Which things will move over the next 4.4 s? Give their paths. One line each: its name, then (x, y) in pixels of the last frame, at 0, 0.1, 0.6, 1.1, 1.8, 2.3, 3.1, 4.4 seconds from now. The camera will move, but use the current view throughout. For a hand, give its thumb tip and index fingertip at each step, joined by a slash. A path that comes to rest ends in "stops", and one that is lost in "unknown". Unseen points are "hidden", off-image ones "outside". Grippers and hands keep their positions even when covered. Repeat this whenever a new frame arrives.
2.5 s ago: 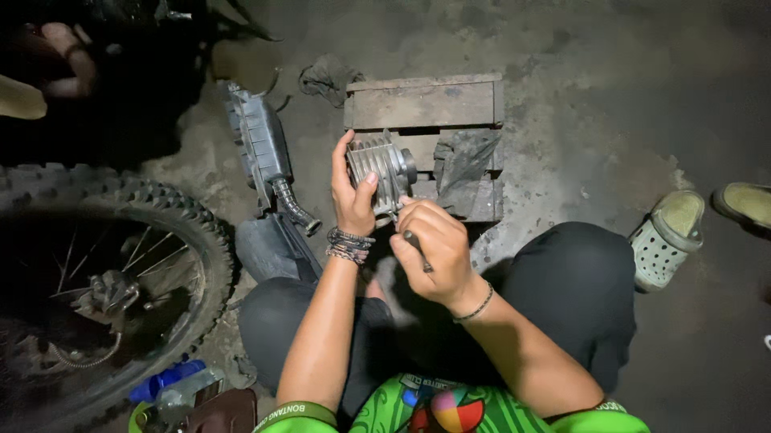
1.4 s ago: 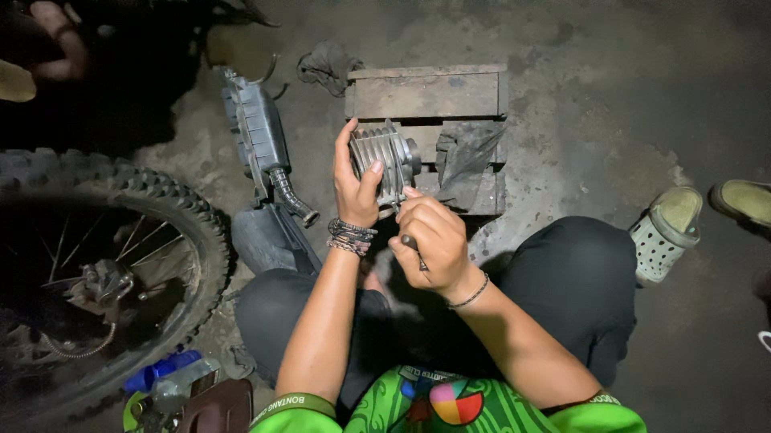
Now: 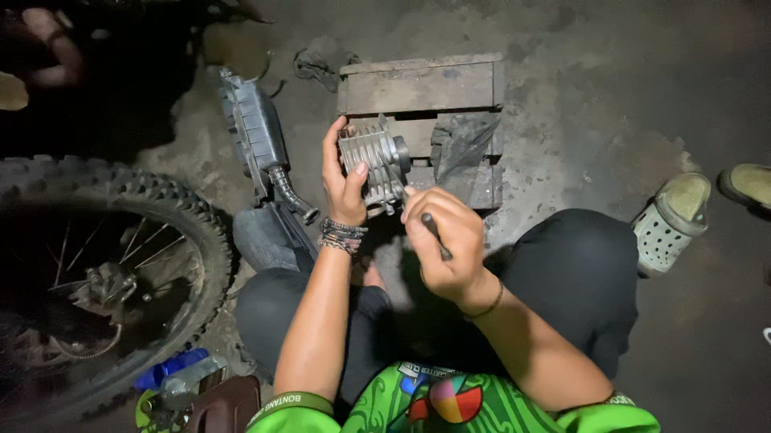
thin metal scraper with dark handle: (423, 215) (423, 214) (405, 229) (400, 234) (412, 229) (415, 219) (414, 209) (415, 207)
right hand: (413, 212)/(413, 242) (413, 211)/(413, 242) (391, 230)/(404, 254) (386, 243)/(399, 260) (402, 233)/(408, 256) (410, 228)/(416, 248) (405, 214)/(411, 239) (406, 212)/(412, 239)

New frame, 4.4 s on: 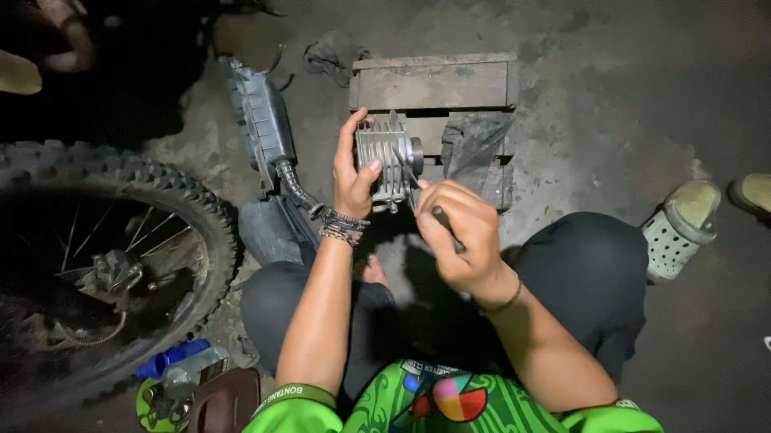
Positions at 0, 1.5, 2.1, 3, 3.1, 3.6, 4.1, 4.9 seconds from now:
thin metal scraper with dark handle: (430, 204) (417, 219) (418, 216) (414, 216) (408, 213) (399, 221) stops
left hand: (377, 161)/(363, 107) (380, 155)/(368, 105) (364, 153)/(356, 105) (370, 155)/(360, 106) (373, 157)/(362, 107) (364, 148)/(351, 105) stops
right hand: (422, 209)/(426, 237) (401, 221)/(415, 241) (406, 222)/(417, 246) (400, 221)/(414, 241) (395, 218)/(409, 236) (384, 238)/(399, 242) (380, 239)/(397, 242) (387, 235)/(403, 241)

